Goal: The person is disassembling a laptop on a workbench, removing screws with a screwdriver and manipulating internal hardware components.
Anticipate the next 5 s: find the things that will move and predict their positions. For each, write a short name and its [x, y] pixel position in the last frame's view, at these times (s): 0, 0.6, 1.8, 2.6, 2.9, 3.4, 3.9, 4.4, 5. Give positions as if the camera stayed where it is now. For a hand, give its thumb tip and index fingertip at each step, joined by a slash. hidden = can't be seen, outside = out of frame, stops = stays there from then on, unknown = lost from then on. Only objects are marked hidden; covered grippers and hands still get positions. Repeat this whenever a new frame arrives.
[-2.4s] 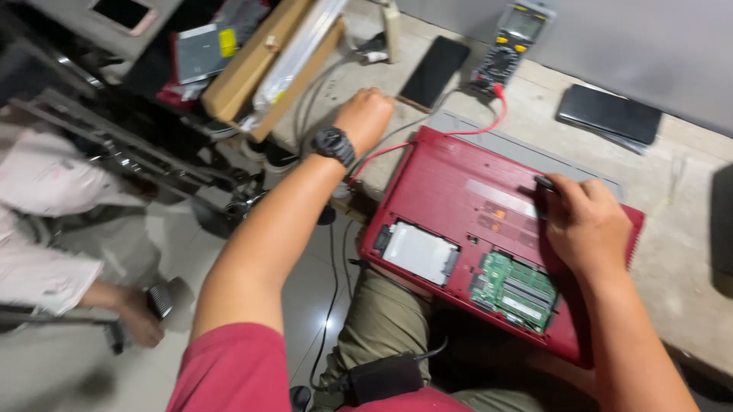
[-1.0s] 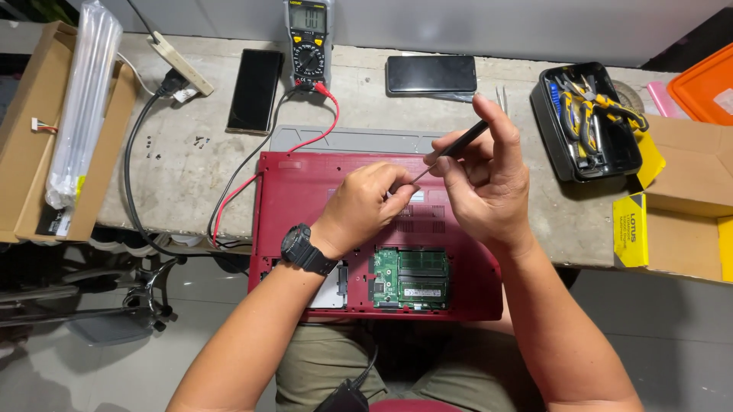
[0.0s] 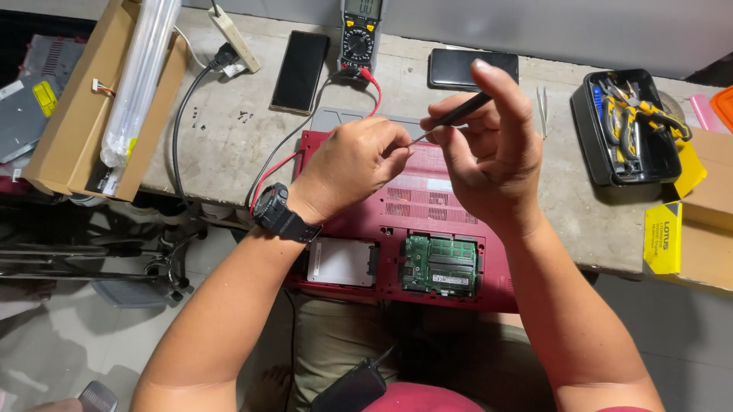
black precision screwdriver: [452, 117] [403, 117] [377, 132] [378, 133] [383, 133] [389, 129] [385, 125] [374, 126] [405, 113]
left hand: [411, 152]/[401, 150] [384, 142]/[380, 147] [372, 154]/[380, 149] [392, 148]/[383, 142] [388, 146]/[391, 143] [386, 148]/[391, 148] [387, 146]/[393, 147] [373, 202]/[363, 157] [320, 155]/[321, 137]
right hand: [441, 128]/[476, 76] [401, 119]/[402, 81] [380, 134]/[369, 107] [382, 121]/[362, 94] [382, 120]/[363, 97] [379, 124]/[374, 101] [384, 126]/[366, 93] [376, 131]/[357, 97] [391, 127]/[397, 80]

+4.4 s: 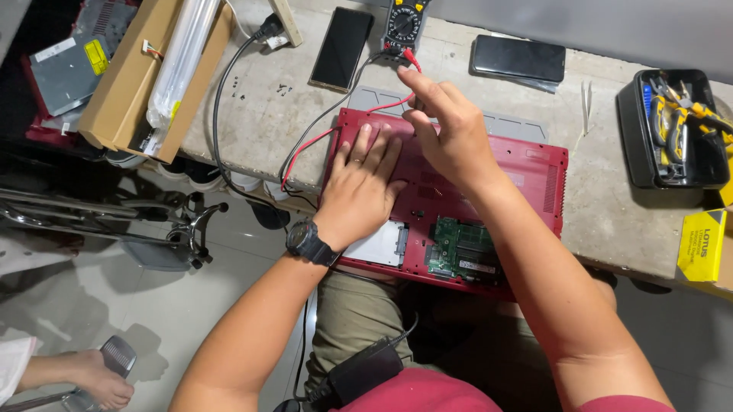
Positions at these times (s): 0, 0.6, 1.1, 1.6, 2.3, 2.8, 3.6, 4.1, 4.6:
black precision screwdriver: [417, 105] [449, 95] [437, 131] [434, 131] [437, 125] [431, 62] [383, 65] [380, 65] [377, 69]
left hand: [403, 184]/[398, 138] [356, 133]/[358, 115] [284, 94]/[286, 98] [276, 89]/[281, 95] [306, 89]/[301, 91] [373, 122]/[374, 115] [361, 109]/[367, 98] [371, 108]/[373, 100] [372, 111]/[371, 112]
right hand: [417, 112]/[404, 74] [432, 109]/[445, 60] [433, 122]/[434, 106] [428, 122]/[432, 106] [442, 110]/[455, 84] [423, 60]/[454, 11] [379, 73]/[377, 27] [382, 75]/[373, 35] [382, 79]/[368, 41]

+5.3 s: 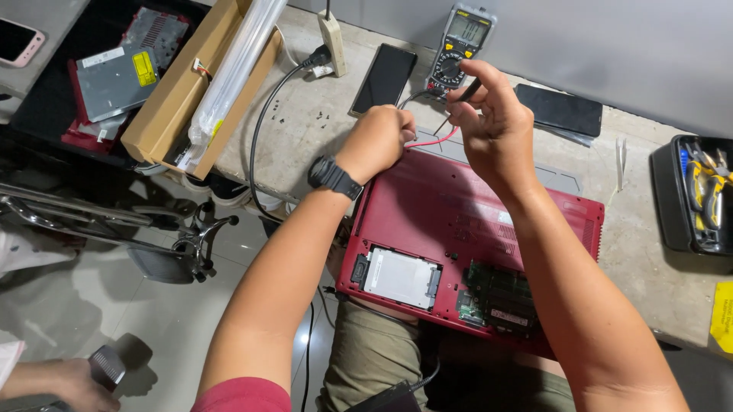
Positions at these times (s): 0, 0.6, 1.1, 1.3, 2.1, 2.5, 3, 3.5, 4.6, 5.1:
black precision screwdriver: [460, 102] [478, 110] [496, 98] [490, 99] [481, 102] [473, 104] [463, 107] [439, 115] [422, 114] [425, 114]
left hand: [400, 135]/[406, 143] [401, 130]/[407, 131] [427, 123]/[426, 123] [428, 133]/[428, 127] [420, 129]/[420, 131] [418, 127]/[416, 129] [417, 133]/[419, 135] [397, 144]/[416, 140] [397, 136]/[412, 129] [421, 142]/[409, 137]
right hand: [460, 110]/[462, 71] [470, 114]/[484, 77] [499, 94]/[529, 58] [488, 97]/[520, 59] [476, 101]/[504, 64] [470, 104]/[497, 63] [459, 111]/[478, 74] [440, 124]/[439, 89] [421, 119]/[419, 87] [419, 119]/[416, 88]

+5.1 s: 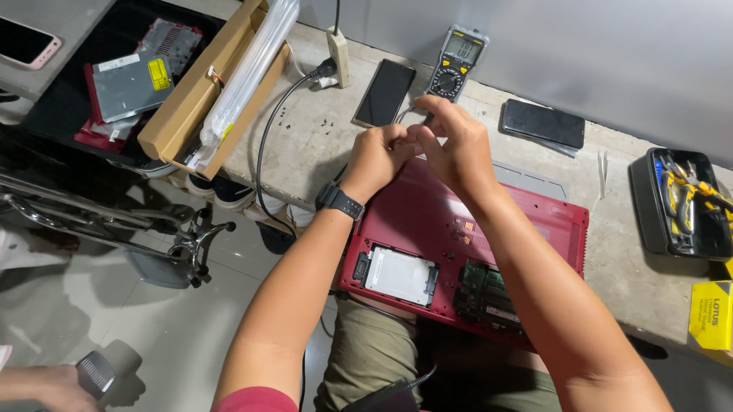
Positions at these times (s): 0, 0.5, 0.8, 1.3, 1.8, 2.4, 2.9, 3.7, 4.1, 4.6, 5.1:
black precision screwdriver: [424, 124] [423, 128] [419, 131] [418, 125] [415, 131] [402, 128] [415, 128] [425, 108] [426, 107] [425, 108] [404, 112]
left hand: [419, 151]/[408, 146] [414, 144]/[413, 138] [407, 145]/[418, 141] [412, 146]/[413, 141] [383, 131]/[388, 126] [332, 126]/[327, 135] [331, 130]/[333, 134] [385, 137]/[383, 131] [386, 137]/[384, 132] [388, 136]/[385, 132] [388, 141]/[389, 136]
right hand: [418, 128]/[417, 99] [424, 130]/[415, 88] [417, 127]/[406, 92] [416, 126]/[410, 86] [407, 129]/[401, 106] [404, 134]/[391, 100] [411, 137]/[402, 98] [417, 117]/[441, 66] [417, 116]/[441, 66] [416, 118]/[436, 73] [405, 119]/[398, 78]

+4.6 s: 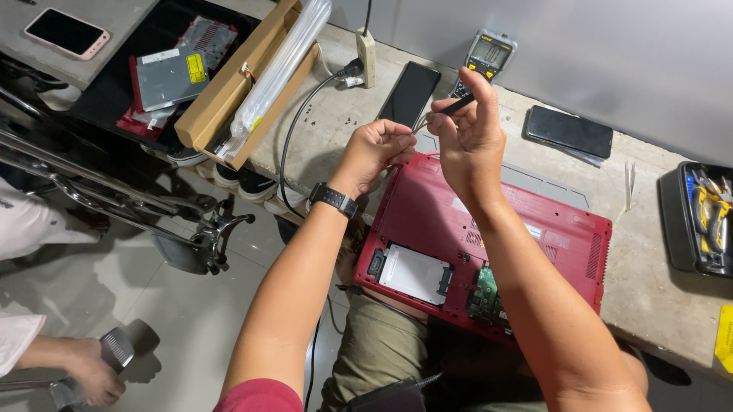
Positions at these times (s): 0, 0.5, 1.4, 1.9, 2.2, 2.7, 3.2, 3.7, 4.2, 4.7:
black precision screwdriver: [449, 110] [428, 113] [423, 116] [419, 123] [419, 124] [420, 121] [425, 120] [418, 125] [418, 122] [426, 120]
left hand: [410, 137]/[407, 134] [409, 142]/[411, 138] [388, 153]/[411, 146] [388, 153]/[414, 148] [403, 149]/[414, 137] [415, 140]/[416, 133] [416, 143]/[418, 137] [414, 139]/[416, 135] [410, 140]/[417, 135] [341, 119]/[342, 115]
right hand: [439, 120]/[463, 76] [428, 120]/[425, 80] [426, 128]/[419, 89] [417, 131]/[415, 91] [408, 129]/[413, 96] [415, 121]/[407, 89] [417, 120]/[413, 95] [424, 120]/[411, 86] [419, 124]/[410, 85] [416, 125]/[414, 94]

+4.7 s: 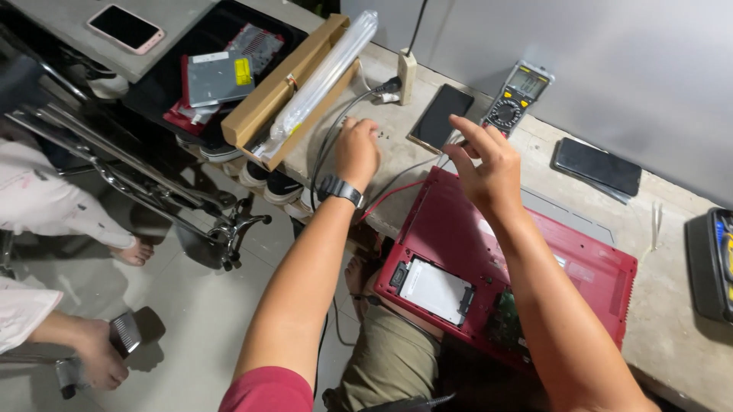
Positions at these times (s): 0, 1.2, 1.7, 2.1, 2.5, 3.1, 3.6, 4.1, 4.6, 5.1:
black precision screwdriver: [462, 142] [482, 142] [488, 145] [486, 148] [486, 150] [488, 150] [486, 149] [485, 145] [472, 150] [465, 154]
tiny black screw: hidden [425, 161] [435, 159] [434, 164] [437, 166] [434, 163] [437, 163] [440, 160] hidden hidden
left hand: [373, 132]/[375, 129] [420, 151]/[424, 142] [431, 160]/[436, 155] [430, 163]/[432, 153] [439, 173]/[436, 157] [431, 158]/[431, 162] [436, 166]/[436, 159] [441, 166]/[439, 158] [436, 177]/[442, 166] [429, 179]/[439, 174]
right hand: [450, 146]/[453, 117] [482, 140]/[507, 108] [486, 141]/[510, 112] [484, 145]/[506, 117] [481, 147]/[503, 121] [484, 146]/[507, 119] [484, 146]/[504, 120] [480, 146]/[499, 115] [468, 154]/[478, 124] [462, 161]/[464, 130]

